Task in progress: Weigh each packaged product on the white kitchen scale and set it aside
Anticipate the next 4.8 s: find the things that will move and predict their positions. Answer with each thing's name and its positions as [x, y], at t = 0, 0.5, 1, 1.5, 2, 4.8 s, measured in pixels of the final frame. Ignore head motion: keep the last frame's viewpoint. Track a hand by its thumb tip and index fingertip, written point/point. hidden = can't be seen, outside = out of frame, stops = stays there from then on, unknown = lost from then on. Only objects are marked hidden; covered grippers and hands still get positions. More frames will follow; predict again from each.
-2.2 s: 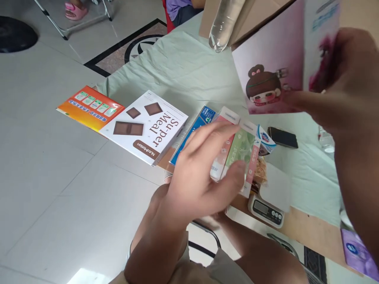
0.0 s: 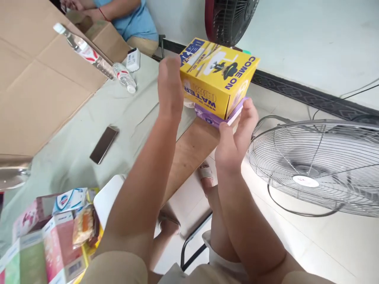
yellow WATER box: [217, 77] [161, 95] [54, 251] [107, 205] [106, 205] [6, 231]
right hand: [223, 126]/[240, 100] [191, 161]/[196, 107] [102, 205]/[103, 187] [102, 184]/[96, 190] [105, 181]/[97, 194] [11, 237]/[4, 233]

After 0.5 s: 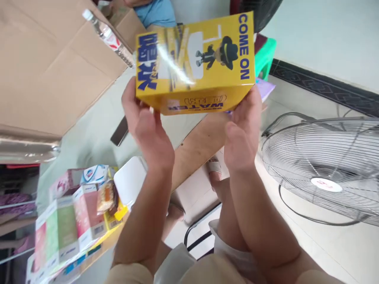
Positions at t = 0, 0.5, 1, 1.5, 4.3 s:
yellow WATER box: [195, 65] [87, 206] [126, 179] [125, 179] [44, 191]
left hand: [149, 105]/[141, 78] [134, 238]/[78, 246] [101, 250]/[93, 243] [109, 241]/[109, 238] outside
right hand: [217, 136]/[226, 83] [125, 175]/[125, 161] [124, 158]/[118, 163] [126, 156]/[118, 167] [51, 194]/[46, 190]

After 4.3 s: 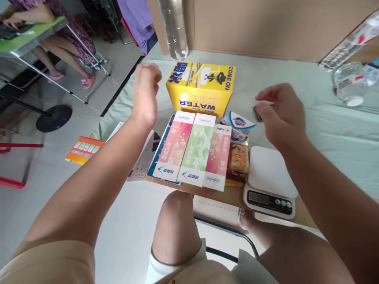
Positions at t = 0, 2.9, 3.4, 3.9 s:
purple tissue pack: hidden outside [263, 157] [122, 148]
left hand: [157, 59]/[157, 73] outside unknown
right hand: [255, 108]/[258, 101] outside [341, 195]/[326, 178] [340, 199]/[329, 183]

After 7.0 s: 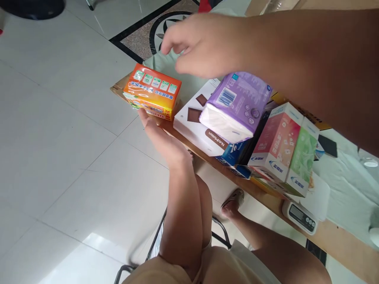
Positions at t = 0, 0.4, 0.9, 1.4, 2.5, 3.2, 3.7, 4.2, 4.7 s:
orange wrapped pack: [153, 92] [152, 95] [163, 89] stops
white Dove jar: [374, 236] [374, 236] [374, 236] [374, 236] outside [355, 198] [372, 210] [371, 212] hidden
left hand: [143, 120]/[141, 95] [149, 114]/[154, 100] [133, 129]/[151, 116] outside outside [359, 221]/[372, 179] [370, 234]/outside outside outside
right hand: [190, 59]/[175, 51] [160, 89]/[168, 88] unknown

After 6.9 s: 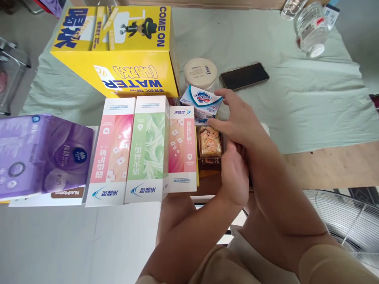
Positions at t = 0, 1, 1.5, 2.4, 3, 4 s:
white and blue soap box: [201, 103] [284, 152] [274, 151] [290, 144] [321, 161] outside
left hand: [232, 139]/[249, 121] [276, 173]/[261, 141] [281, 178]/[258, 140] [307, 196]/[296, 157] [335, 202]/[325, 169] [318, 214]/[301, 175]
right hand: [206, 122]/[210, 98] [276, 162]/[282, 137] [266, 164]/[272, 139] [274, 154]/[286, 136] [316, 175]/[324, 145] [299, 186]/[319, 167]

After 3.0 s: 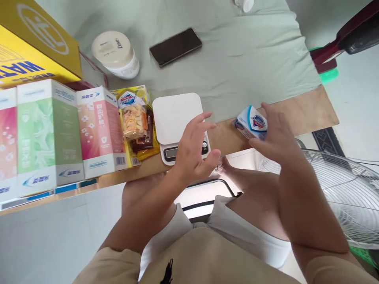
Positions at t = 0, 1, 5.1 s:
purple tissue pack: outside outside [178, 111]
white and blue soap box: [252, 123] [262, 134] [262, 134]
left hand: [222, 156]/[220, 128] [197, 170]/[194, 138] [178, 149]/[163, 115]
right hand: [253, 138]/[257, 108] [210, 150]/[208, 126] [200, 87]/[198, 81]

